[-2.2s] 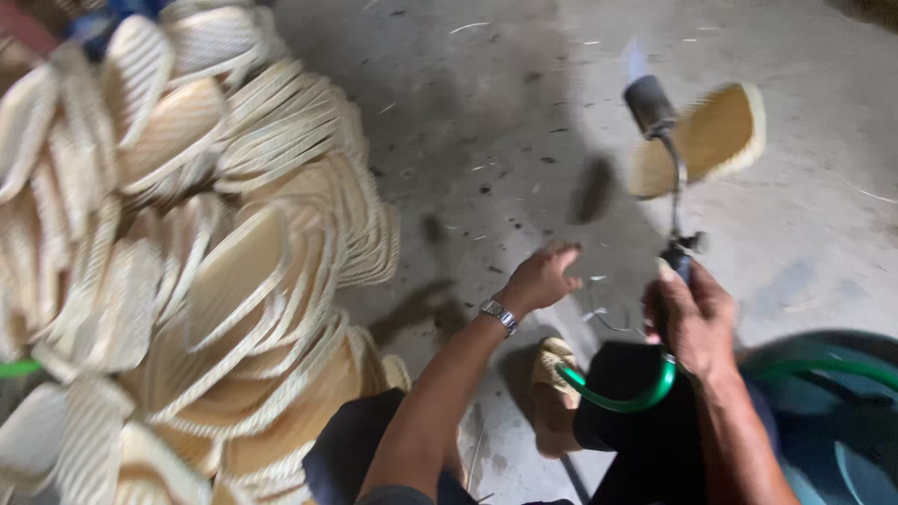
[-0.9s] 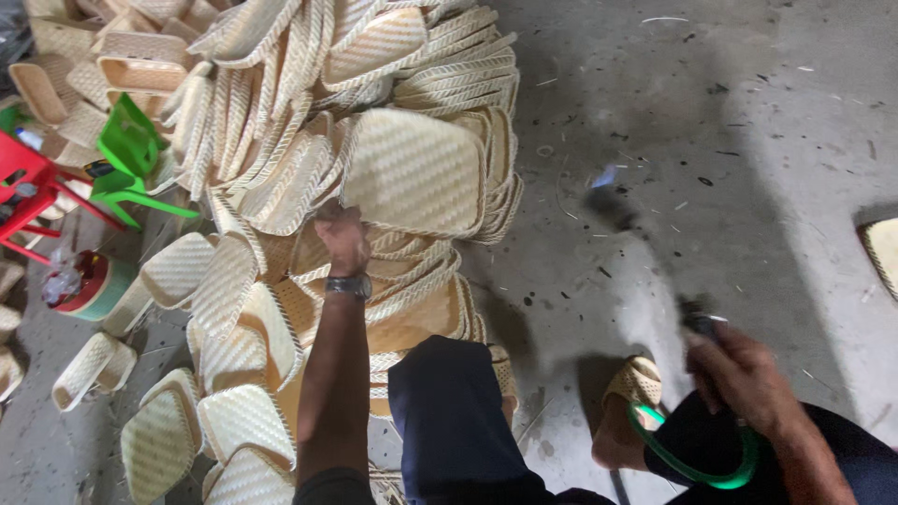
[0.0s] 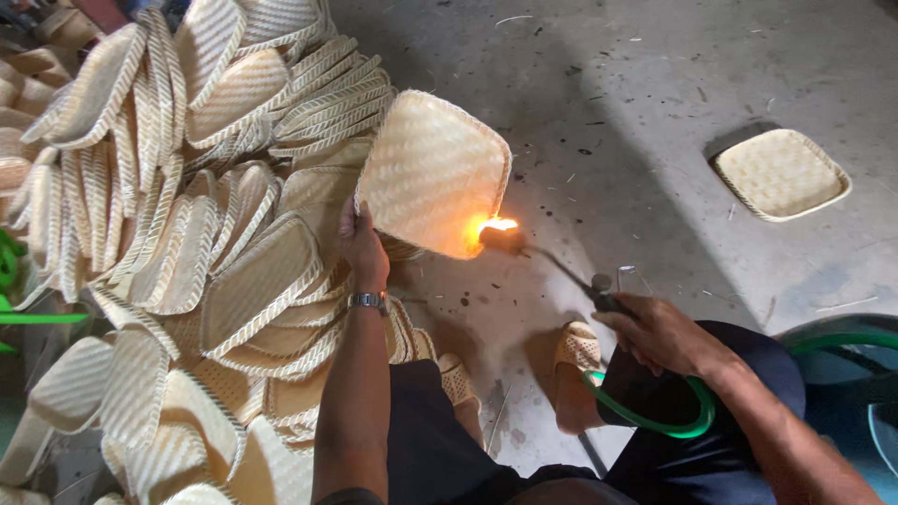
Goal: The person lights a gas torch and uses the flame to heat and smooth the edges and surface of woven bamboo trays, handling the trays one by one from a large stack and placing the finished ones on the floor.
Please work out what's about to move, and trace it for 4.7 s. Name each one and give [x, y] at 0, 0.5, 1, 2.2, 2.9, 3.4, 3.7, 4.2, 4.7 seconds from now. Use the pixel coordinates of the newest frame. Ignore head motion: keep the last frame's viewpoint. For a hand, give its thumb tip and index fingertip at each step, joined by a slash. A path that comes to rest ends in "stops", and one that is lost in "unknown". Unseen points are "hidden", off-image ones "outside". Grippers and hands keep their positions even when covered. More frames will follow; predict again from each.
gas torch with green hose: [579, 283] [600, 267] [589, 296] [618, 254] [590, 229] [604, 262] [628, 196] [641, 189] [618, 204]
woven bamboo tray: [434, 174] [455, 192] [459, 198] [474, 223] [478, 230] [462, 200] [495, 204] [543, 262] [520, 289]
left hand: [365, 208]/[356, 191] [382, 206]/[380, 190] [384, 208]/[381, 192] [405, 209]/[402, 196] [419, 209]/[408, 195] [388, 216]/[383, 199] [412, 225]/[413, 212] [473, 221]/[455, 194] [476, 231]/[477, 234]
right hand: [598, 312]/[605, 323] [612, 301]/[620, 321] [614, 325]/[614, 338] [635, 278]/[641, 306] [601, 262]/[608, 288] [616, 304]/[620, 328] [590, 244]/[607, 250] [601, 253]/[626, 240] [619, 246]/[621, 250]

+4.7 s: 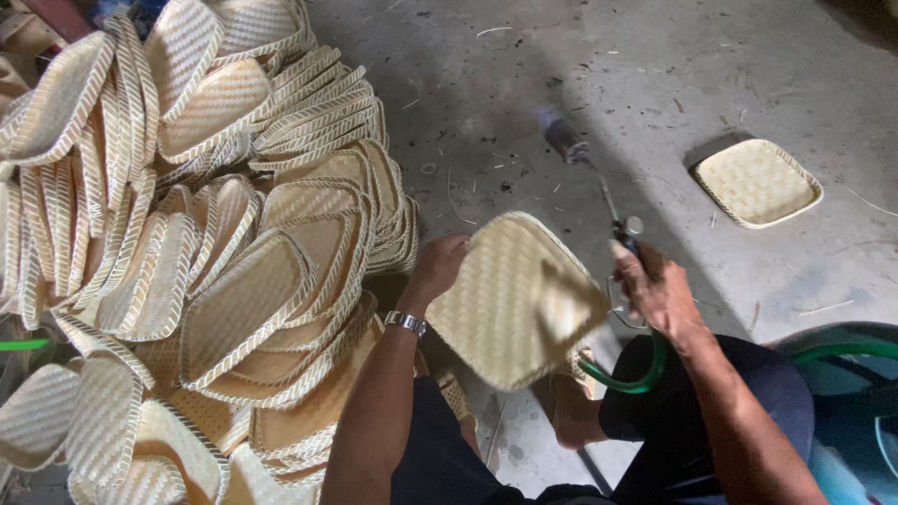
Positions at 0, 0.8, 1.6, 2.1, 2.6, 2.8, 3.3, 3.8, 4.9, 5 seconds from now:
gas torch with green hose: [613, 215] [570, 266] [599, 278] [599, 272] [602, 268] [603, 270] [565, 306] [585, 288] [618, 289] [606, 297]
woven bamboo tray: [515, 300] [492, 245] [471, 211] [458, 203] [449, 192] [444, 187] [435, 170] [448, 174] [445, 249] [441, 244]
left hand: [470, 242]/[470, 246] [441, 230]/[442, 233] [408, 224]/[409, 211] [397, 222]/[398, 212] [391, 222]/[393, 211] [388, 222]/[387, 208] [399, 220]/[395, 221] [402, 217]/[403, 220] [436, 222]/[449, 202] [443, 225]/[451, 203]
right hand: [616, 257]/[616, 260] [595, 297]/[599, 329] [618, 305]/[622, 343] [619, 301]/[623, 336] [622, 297]/[625, 331] [623, 305]/[626, 340] [589, 325]/[591, 356] [606, 312]/[611, 348] [644, 327]/[635, 350] [637, 329]/[629, 356]

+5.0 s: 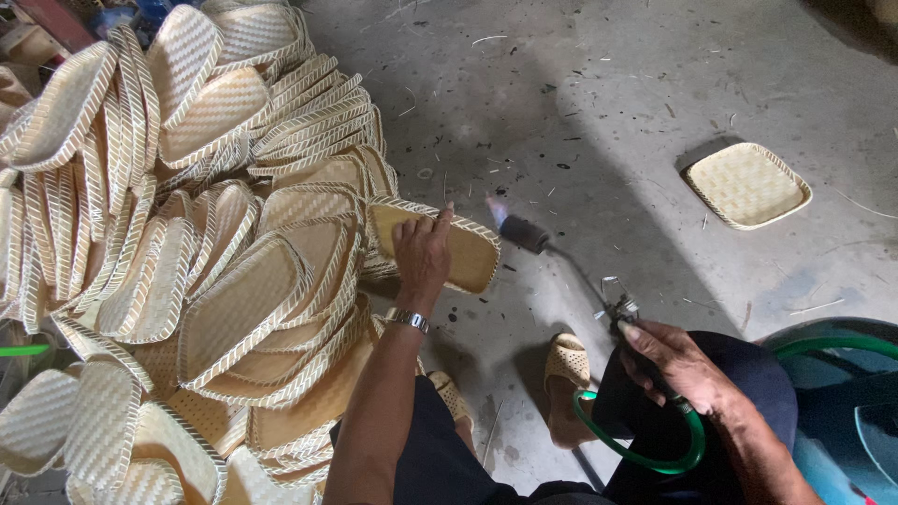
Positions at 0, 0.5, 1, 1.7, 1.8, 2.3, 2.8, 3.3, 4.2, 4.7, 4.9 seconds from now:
gas torch with green hose: [598, 295] [583, 300] [579, 293] [576, 282] [588, 269] [585, 283] [607, 276] [615, 281] [630, 277] [619, 275] [606, 300]
woven bamboo tray: [438, 245] [473, 238] [451, 260] [462, 263] [464, 259] [443, 267] [454, 242] [450, 253] [446, 233] [438, 222] [429, 215]
left hand: [440, 227]/[447, 205] [429, 219]/[442, 214] [395, 223]/[441, 225] [442, 249]/[449, 240] [440, 250]/[447, 240] [436, 258]/[435, 244] [420, 247]/[427, 234] [404, 244]/[403, 231] [366, 239]/[371, 227] [360, 238]/[366, 224] [353, 236]/[356, 223]
right hand: [628, 325]/[622, 353] [614, 333]/[611, 360] [606, 322]/[606, 350] [604, 301]/[604, 328] [609, 293]/[608, 320] [618, 303]/[621, 332] [634, 300]/[638, 334] [649, 300]/[642, 325] [657, 301]/[650, 327] [643, 296]/[642, 324] [631, 317]/[648, 356]

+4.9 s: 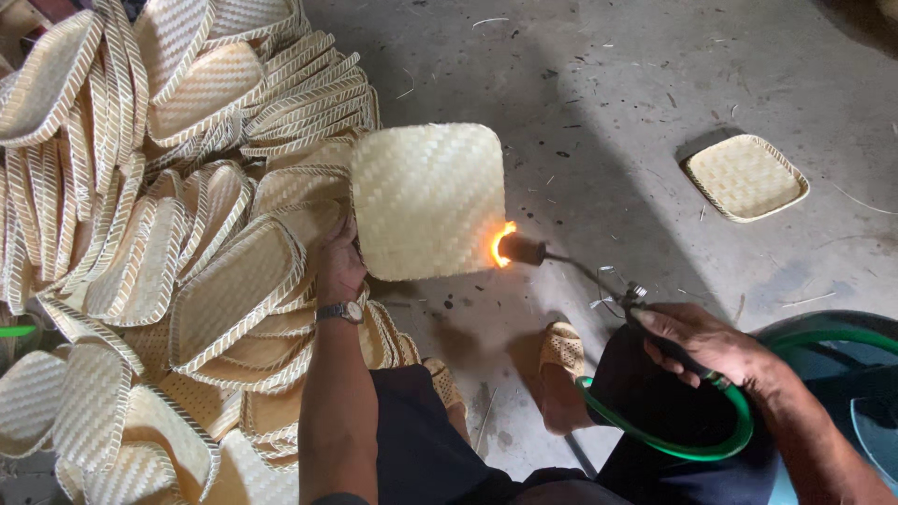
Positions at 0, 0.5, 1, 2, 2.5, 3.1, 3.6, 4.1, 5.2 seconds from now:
gas torch with green hose: [610, 290] [606, 234] [587, 269] [666, 212] [665, 224] [611, 236] [584, 270] [579, 215] [585, 169]
woven bamboo tray: [428, 201] [460, 218] [443, 188] [578, 175] [671, 193] stops
left hand: [352, 221]/[355, 207] [389, 220]/[394, 210] [389, 209]/[390, 201] [581, 222]/[583, 175] [580, 318]/[586, 321] [486, 382]/[468, 346] [328, 488]/[336, 484] [333, 448]/[323, 435] [309, 453]/[303, 450]
right hand: [637, 308]/[651, 347] [635, 260]/[627, 279] [611, 297]/[616, 326] [672, 257]/[651, 272] [663, 259]/[647, 283] [589, 285]/[596, 293] [577, 263]/[579, 278] [564, 271]/[567, 270] [567, 221]/[573, 221]

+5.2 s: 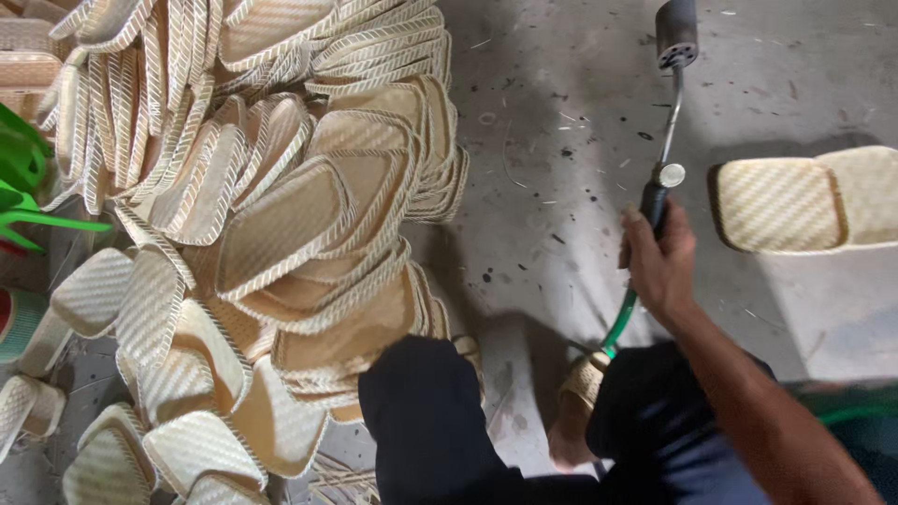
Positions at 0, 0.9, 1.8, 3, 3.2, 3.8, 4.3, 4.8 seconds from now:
gas torch with green hose: [665, 157] [535, 199] [602, 358] [590, 398] [554, 404] [572, 396] stops
woven bamboo tray: hidden hidden hidden [401, 154] [470, 132] [519, 144] [527, 150] [516, 170]
left hand: [336, 389]/[331, 384] [347, 353]/[346, 347] [281, 344]/[277, 335] [355, 210]/[369, 185] [411, 202]/[413, 173] [441, 213]/[449, 179] [446, 204]/[450, 172] [444, 188]/[444, 162]
right hand: [630, 213]/[637, 214] [519, 259]/[533, 255] [571, 408]/[585, 408] [568, 457]/[587, 446] [542, 473]/[567, 452] [553, 450]/[583, 437] [572, 455]/[601, 441] [572, 460]/[600, 441]

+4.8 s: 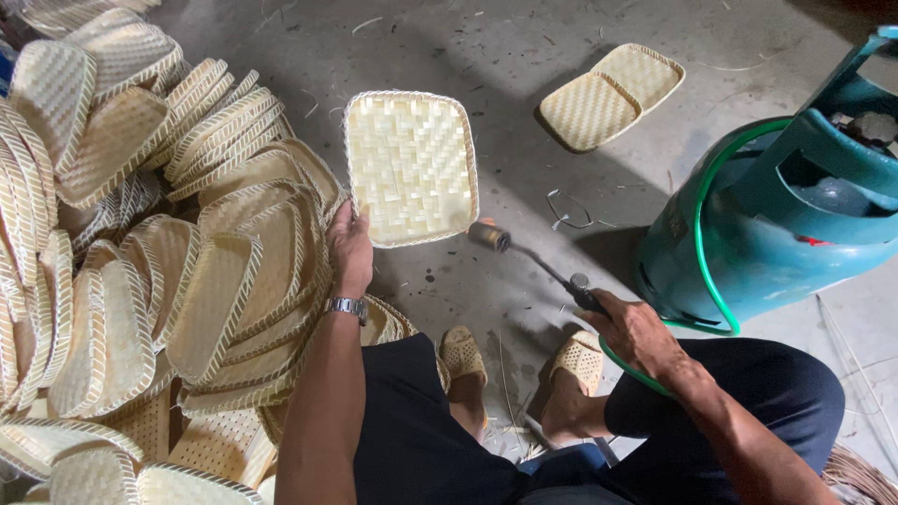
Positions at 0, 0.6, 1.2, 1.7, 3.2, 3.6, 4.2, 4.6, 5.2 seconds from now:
gas torch with green hose: [558, 276] [564, 265] [573, 254] [588, 234] [589, 232] [595, 209] [502, 191] [572, 148] [632, 160]
woven bamboo tray: [411, 168] [425, 173] [439, 191] [450, 218] [449, 225] [463, 233] [511, 272] [528, 255] [488, 223]
left hand: [364, 211]/[352, 195] [371, 212]/[361, 196] [374, 214]/[369, 201] [385, 215]/[384, 202] [385, 216]/[389, 200] [396, 221]/[396, 206] [497, 245]/[509, 230] [463, 229]/[422, 203] [419, 215]/[427, 211]
right hand: [585, 317]/[591, 295] [587, 306]/[590, 291] [596, 287]/[608, 271] [605, 270]/[626, 273] [616, 273]/[631, 299] [599, 258]/[614, 278] [522, 246]/[538, 211] [580, 208]/[601, 200] [622, 207]/[625, 229]

